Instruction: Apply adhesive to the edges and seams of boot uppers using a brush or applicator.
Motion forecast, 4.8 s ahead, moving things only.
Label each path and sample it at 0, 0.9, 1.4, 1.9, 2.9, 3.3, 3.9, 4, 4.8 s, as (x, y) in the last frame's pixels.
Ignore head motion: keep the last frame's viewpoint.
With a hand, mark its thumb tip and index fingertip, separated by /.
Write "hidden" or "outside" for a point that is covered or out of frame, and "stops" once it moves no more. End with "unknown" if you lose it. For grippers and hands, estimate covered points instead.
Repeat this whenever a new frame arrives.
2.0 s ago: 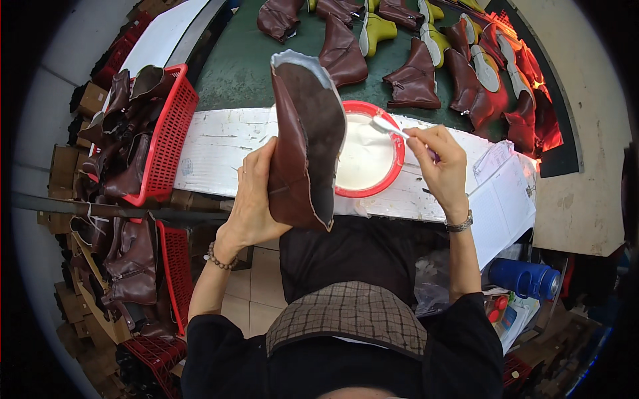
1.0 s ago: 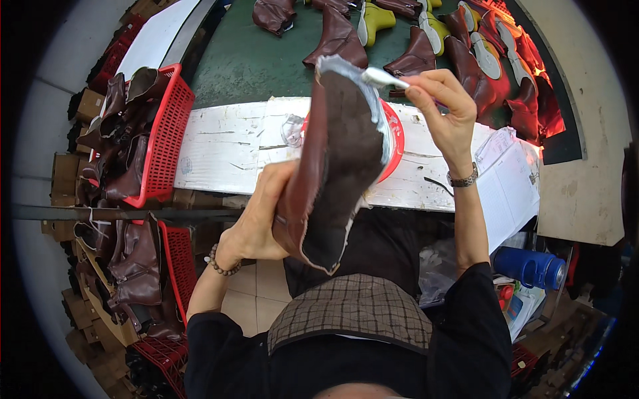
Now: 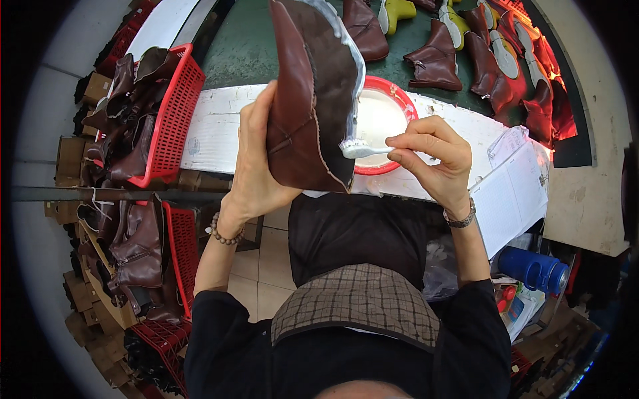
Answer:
white and purple toothbrush: (384, 151) (386, 146) (409, 125) (392, 121) (333, 116) (402, 126) (426, 72) (445, 89) (464, 117)
brown leather boot upper: (312, 100) (298, 89) (286, 104) (307, 156) (357, 195) (303, 158) (308, 139) (286, 117) (282, 39)
left hand: (318, 161)/(272, 83) (301, 147)/(259, 90) (279, 163)/(242, 93) (236, 204)/(274, 144) (291, 211)/(348, 176) (249, 203)/(298, 147) (277, 203)/(281, 140) (272, 178)/(264, 118) (201, 42)/(179, 35)
right hand: (392, 154)/(393, 139) (396, 149)/(398, 132) (417, 125)/(416, 120) (406, 130)/(406, 118) (353, 119)/(349, 108) (410, 128)/(410, 118) (407, 106)/(416, 74) (432, 112)/(442, 93) (447, 149)/(463, 104)

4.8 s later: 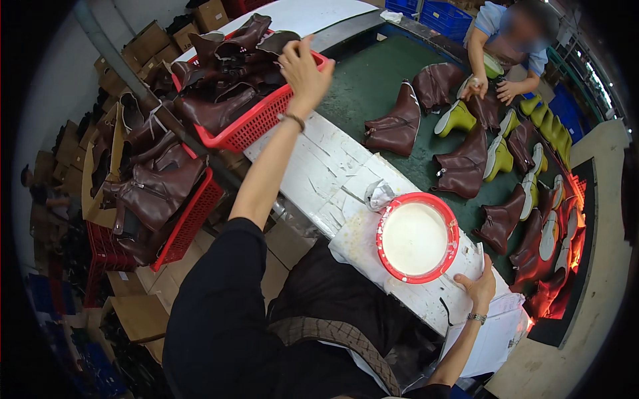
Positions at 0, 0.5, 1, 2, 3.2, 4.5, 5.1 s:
white and purple toothbrush: (482, 261) (472, 257) (444, 268) (427, 246) (427, 255) (444, 267) (448, 252)
brown leather boot upper: (277, 48) (265, 41) (346, 174) (369, 227) (386, 202) (383, 189) (372, 243)
left hand: (329, 67)/(317, 44) (276, 74)/(280, 59) (333, 211)/(351, 189) (357, 191)/(366, 178) (331, 230)/(349, 182) (337, 214)/(355, 168) (294, 238)/(336, 212)
right hand: (453, 279)/(487, 251) (472, 270)/(476, 261) (448, 272)/(451, 269) (427, 253)/(433, 246) (431, 263)/(435, 255) (450, 270)/(451, 267) (455, 260)/(463, 251)

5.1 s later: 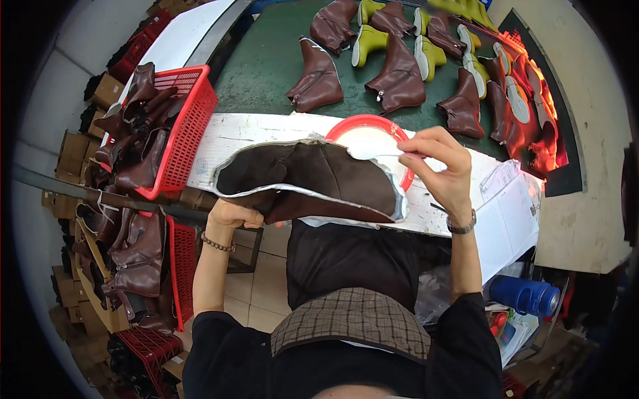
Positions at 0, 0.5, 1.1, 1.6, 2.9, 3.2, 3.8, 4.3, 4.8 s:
white and purple toothbrush: (391, 154) (400, 154) (360, 162) (444, 148) (434, 151) (425, 144) (431, 145) (427, 144) (430, 151)
brown leather boot upper: (318, 80) (318, 80) (318, 80) (318, 80) (330, 87) (319, 86) (325, 79) (325, 79) (344, 86)
brown leather boot upper: (310, 185) (332, 198) (363, 228) (251, 104) (259, 68) stops
crumpled white rag: hidden hidden (309, 143) (309, 143) (309, 143) (309, 143) (313, 148) (274, 50) (335, 44)
left hand: (256, 222)/(277, 180) (276, 227)/(304, 190) (302, 249)/(341, 231) (248, 143)/(242, 116) (329, 69)/(327, 45) (318, 66)/(324, 61) (311, 159)/(318, 142) (281, 53)/(268, 49) (347, 65)/(333, 41)
right hand: (404, 157)/(405, 145) (410, 156)/(407, 146) (379, 160)/(374, 150) (440, 158)/(436, 159) (433, 163)/(431, 161) (423, 157)/(423, 154) (431, 156)/(429, 154) (427, 158)/(425, 155) (429, 164)/(430, 160)

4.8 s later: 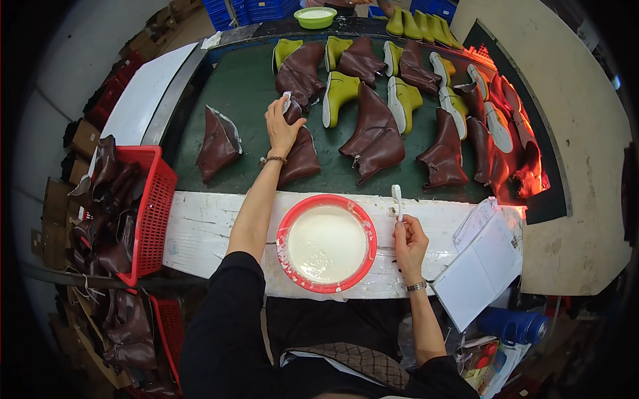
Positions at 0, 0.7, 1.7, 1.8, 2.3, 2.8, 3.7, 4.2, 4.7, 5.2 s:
white and purple toothbrush: (398, 209) (400, 205) (403, 205) (399, 203) (398, 200) (403, 199) (408, 199) (376, 237) (382, 237) (330, 257)
brown leather boot upper: (219, 144) (219, 144) (226, 138) (218, 142) (232, 160) stops
brown leather boot upper: hidden hidden hidden hidden hidden hidden (115, 223) (204, 233) (205, 256) (265, 314)
crumpled white rag: (287, 102) (254, 139) (231, 223) stops
left hand: (303, 120)/(285, 97) (262, 132)/(253, 119) (241, 165)/(215, 128) (223, 172)/(204, 137) (204, 217)/(193, 201) (173, 262)/(168, 252) (123, 262)/(117, 257) (194, 240)/(170, 218) (201, 253)/(193, 227) (270, 311)/(272, 285)
right hand: (398, 224)/(399, 219) (399, 220)/(399, 215) (402, 219)/(402, 215) (399, 217)/(398, 213) (400, 213)/(397, 210) (404, 212)/(401, 209) (407, 213)/(405, 210) (387, 242)/(386, 234) (394, 248)/(394, 240) (341, 259)/(338, 250)

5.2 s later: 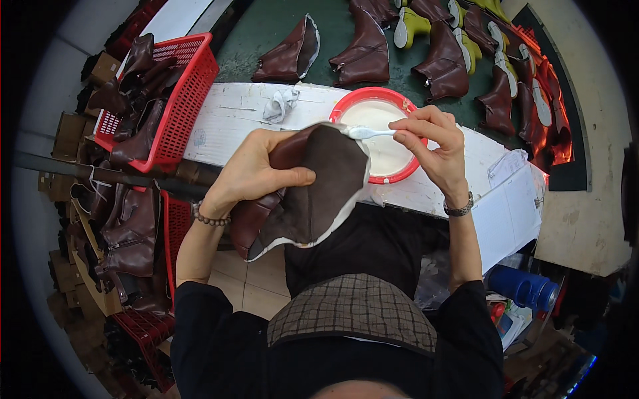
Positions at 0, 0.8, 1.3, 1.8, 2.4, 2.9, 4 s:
white and purple toothbrush: (387, 133) (377, 127) (268, 166) (285, 203) (353, 160) (423, 145) (401, 153)
brown leather boot upper: (305, 190) (296, 109) (280, 115) (275, 122) (269, 99) (316, 115) (263, 93)
left hand: (312, 183)/(318, 158) (281, 84)/(266, 78) (263, 79)/(259, 70) (275, 207)/(250, 100) (283, 170)/(229, 107) (308, 198)/(267, 105) (300, 173)/(264, 120)
right hand: (398, 137)/(398, 125) (319, 164)/(326, 132) (292, 187)/(293, 156) (296, 184)/(290, 152) (331, 165)/(331, 137) (428, 154)/(431, 148) (406, 164)/(413, 148)

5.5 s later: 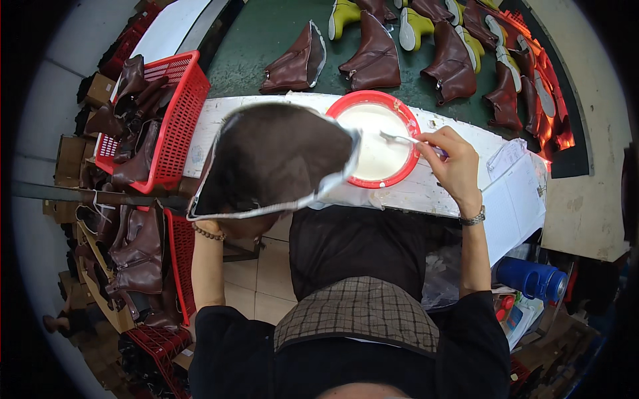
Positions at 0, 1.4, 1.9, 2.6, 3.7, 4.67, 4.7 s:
white and purple toothbrush: (411, 141) (447, 110) (449, 127) (453, 122) (235, 131) (339, 106) (340, 107)
brown leather boot upper: (272, 165) (269, 96) outside outside stops
brown leather boot upper: (132, 77) (132, 77) (132, 77) (126, 82) (218, 204) (311, 235) (317, 234)
left hand: (243, 205)/(226, 132) (201, 141)/(270, 97) (284, 5)/(289, 3) (129, 101)/(127, 98) (215, 183)/(217, 139) (298, 245)/(321, 213) (303, 254)/(323, 211)
right hand: (420, 150)/(420, 143) (445, 112)/(439, 113) (448, 138)/(444, 138) (450, 132)/(447, 130) (224, 185)/(223, 128) (310, 168)/(320, 148) (314, 162)/(328, 144)

